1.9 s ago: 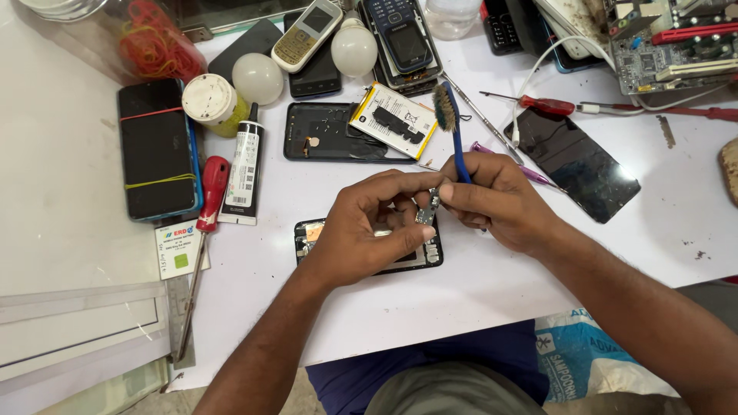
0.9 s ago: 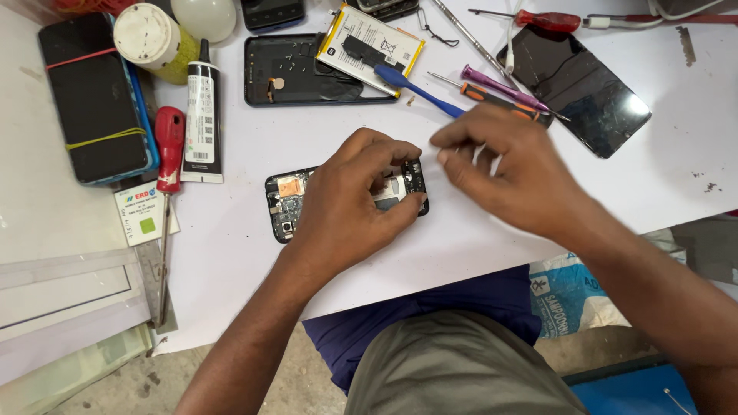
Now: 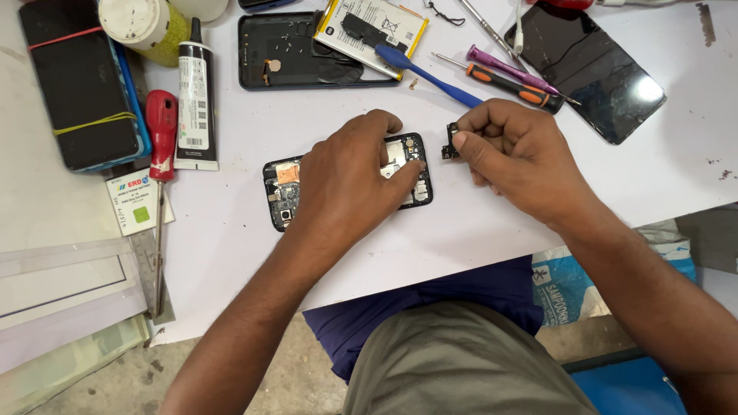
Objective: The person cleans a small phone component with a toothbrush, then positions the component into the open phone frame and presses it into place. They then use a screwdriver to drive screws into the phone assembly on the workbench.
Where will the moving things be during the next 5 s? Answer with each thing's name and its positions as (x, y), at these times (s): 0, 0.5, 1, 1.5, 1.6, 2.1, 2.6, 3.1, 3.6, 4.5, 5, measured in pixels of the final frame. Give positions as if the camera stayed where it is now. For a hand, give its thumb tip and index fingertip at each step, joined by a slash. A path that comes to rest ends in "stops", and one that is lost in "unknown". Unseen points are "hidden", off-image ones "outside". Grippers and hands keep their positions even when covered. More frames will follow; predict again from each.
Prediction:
small black circuit board: (451, 142) (448, 140) (440, 150) (428, 158) (427, 159) (410, 156) (413, 163) (431, 165) (422, 171) (419, 169) (435, 158)
left hand: (415, 168)/(393, 133) (392, 159)/(394, 138) (419, 184)/(409, 129) (428, 180)/(419, 140) (429, 179)/(420, 141) (410, 178)/(403, 135) (416, 189)/(412, 144) (429, 190)/(435, 141) (405, 156)/(408, 135) (407, 165)/(401, 127) (413, 173)/(402, 133)
right hand: (460, 138)/(459, 139) (457, 142)/(457, 139) (452, 151)/(447, 130) (442, 163)/(440, 137) (441, 163)/(439, 137) (457, 159)/(453, 136) (455, 159)/(451, 141) (446, 168)/(442, 157) (443, 178)/(440, 167) (431, 197)/(424, 152) (445, 184)/(439, 139)

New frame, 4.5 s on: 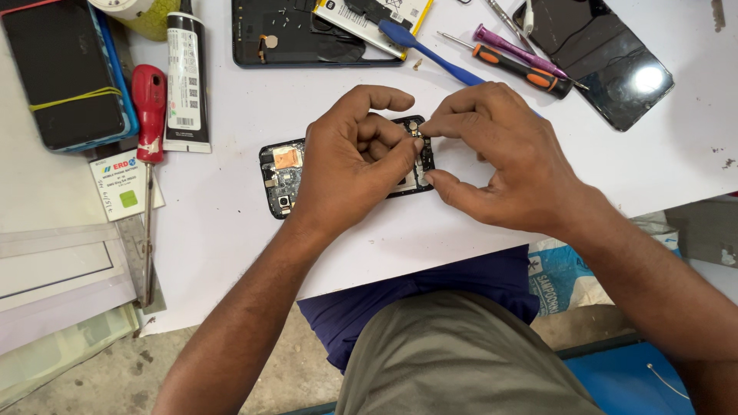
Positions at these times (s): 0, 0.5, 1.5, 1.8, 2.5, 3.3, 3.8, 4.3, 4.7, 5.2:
small black circuit board: (424, 146) (440, 136) (422, 142) (423, 142) (423, 143) (416, 142) stops
left hand: (412, 142)/(406, 103) (417, 152)/(407, 109) (394, 135)/(397, 115) (393, 131)/(395, 115) (399, 125)/(398, 120) (399, 129)/(395, 121) (416, 156)/(417, 126) (421, 165)/(412, 126) (421, 163)/(413, 128) (419, 159)/(416, 128)
right hand: (436, 176)/(430, 129) (450, 164)/(445, 116) (431, 171)/(423, 128) (432, 170)/(426, 126) (434, 168)/(426, 131) (439, 172)/(431, 116) (469, 153)/(465, 125) (441, 190)/(444, 163) stops

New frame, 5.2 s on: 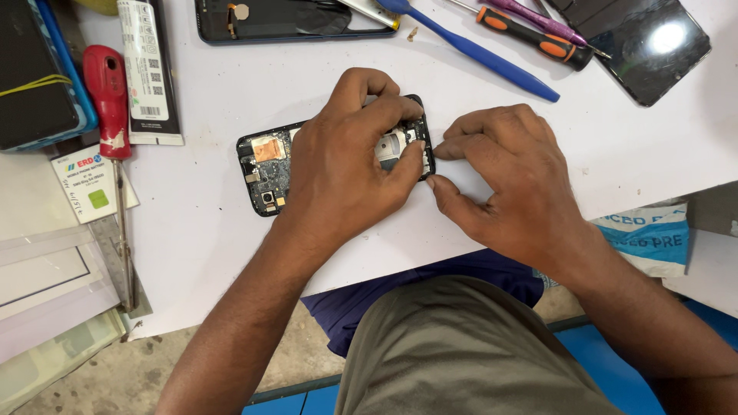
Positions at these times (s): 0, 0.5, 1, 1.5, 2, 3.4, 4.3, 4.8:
left hand: (417, 151)/(413, 116) (415, 148)/(411, 119) (411, 141)/(404, 108) (410, 145)/(406, 115) (399, 123)/(393, 116) (395, 91)/(381, 94) (390, 86)/(380, 86) (391, 98)/(378, 92)
right hand: (438, 186)/(444, 154) (438, 185)/(442, 153) (439, 182)/(443, 153) (439, 181)/(443, 150) (431, 158)/(428, 115) (433, 144)/(421, 111) (432, 147)/(431, 112) (450, 161)/(448, 115)

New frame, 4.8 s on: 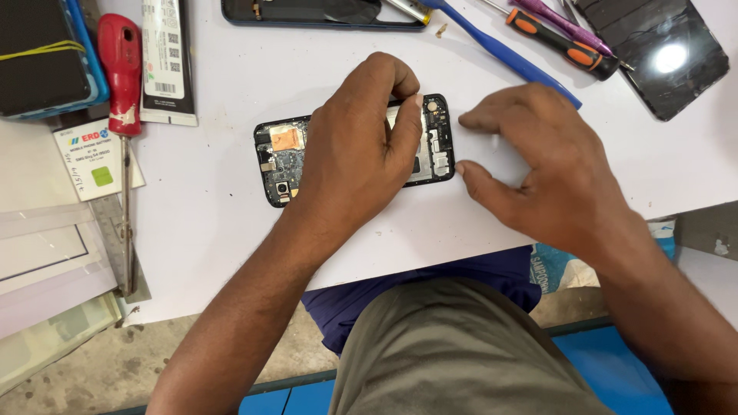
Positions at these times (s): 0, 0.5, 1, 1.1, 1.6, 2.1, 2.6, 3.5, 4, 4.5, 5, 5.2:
small black circuit board: (439, 128) (440, 127) (439, 127) (440, 127) (440, 128) (440, 127) (438, 131) (438, 137) (438, 135) (446, 140) (442, 144) (444, 147)
open phone frame with exposed electronics: (354, 151) (354, 151) (354, 151) (354, 151) (354, 151) (354, 151) (354, 151) (354, 151) (355, 157) (364, 157) (367, 159) (372, 163)
left hand: (416, 101)/(402, 95) (417, 106)/(409, 97) (422, 116)/(416, 108) (420, 122)/(417, 114) (425, 123)/(423, 113) (436, 146)/(437, 104) (437, 155)/(430, 117) (426, 153)/(424, 97) (421, 151)/(416, 91) (426, 147)/(405, 99) (430, 164)/(406, 87) (424, 170)/(413, 100)
right hand: (468, 169)/(471, 124) (434, 198)/(446, 127) (433, 193)/(441, 132) (440, 188)/(445, 132) (448, 183)/(462, 139) (456, 181)/(468, 142) (459, 179)/(470, 142) (442, 201)/(457, 152) (443, 193)/(458, 154) (446, 213)/(486, 172) (442, 225)/(484, 187) (448, 227)/(491, 192)

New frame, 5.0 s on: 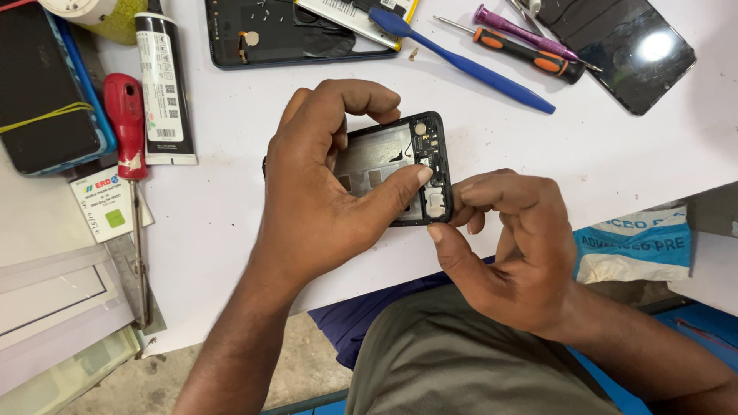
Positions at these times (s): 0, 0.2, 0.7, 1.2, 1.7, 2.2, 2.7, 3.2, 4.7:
small black circuit board: (429, 156) (431, 159) (431, 148) (452, 168) (460, 181) (465, 193) (468, 191) (473, 190) (492, 146)
open phone frame with exposed electronics: (359, 176) (363, 180) (387, 191) (429, 198) (452, 203) (460, 217) (465, 218) (470, 217) (431, 213)
left hand: (419, 175)/(387, 106) (413, 183)/(395, 118) (433, 168)/(408, 119) (463, 191)/(433, 127) (466, 200)/(453, 153) (470, 206)/(459, 168) (460, 214)/(461, 158) (476, 204)/(470, 168) (434, 184)/(450, 117)
right hand: (439, 232)/(473, 193) (444, 235)/(480, 197) (471, 218)/(498, 164) (493, 193)/(493, 164) (508, 194)/(516, 161) (509, 206)/(522, 174) (512, 196)/(526, 173) (513, 195)/(531, 175) (520, 168)/(499, 135)

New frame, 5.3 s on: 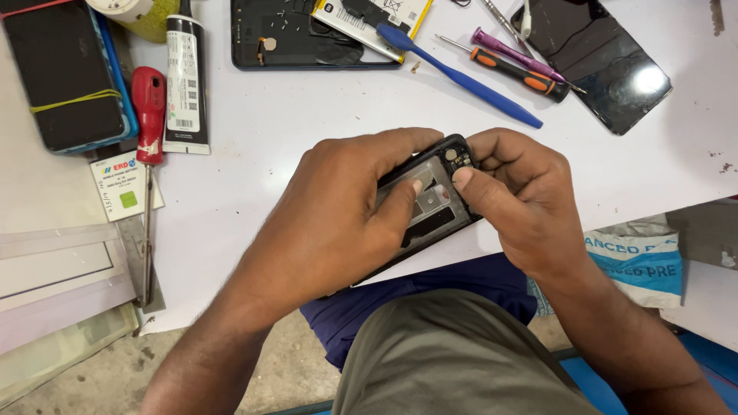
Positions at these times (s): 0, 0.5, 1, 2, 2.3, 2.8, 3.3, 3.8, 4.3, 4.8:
small black circuit board: (465, 167) (467, 171) (453, 173) (425, 155) (417, 151) (419, 149) (420, 155) (415, 155) (407, 151) (411, 159)
open phone frame with exposed electronics: (404, 213) (410, 216) (394, 215) (370, 207) (364, 206) (404, 194) (392, 197) (342, 186) (338, 187) (340, 192)
left hand: (415, 185)/(435, 144) (416, 190)/(451, 149) (405, 188)/(431, 143) (385, 170)/(402, 138) (378, 162)/(393, 138) (384, 180)/(393, 146) (383, 163)/(399, 134) (380, 158)/(388, 129) (379, 154)/(379, 132) (375, 155)/(372, 132)
right hand: (465, 173)/(451, 164) (466, 179)/(456, 176) (445, 187)/(444, 152) (422, 166)/(426, 140) (418, 166)/(422, 138) (412, 167)/(422, 148) (426, 163)/(428, 143) (430, 148)/(423, 137) (416, 162)/(422, 138) (434, 146)/(438, 128)

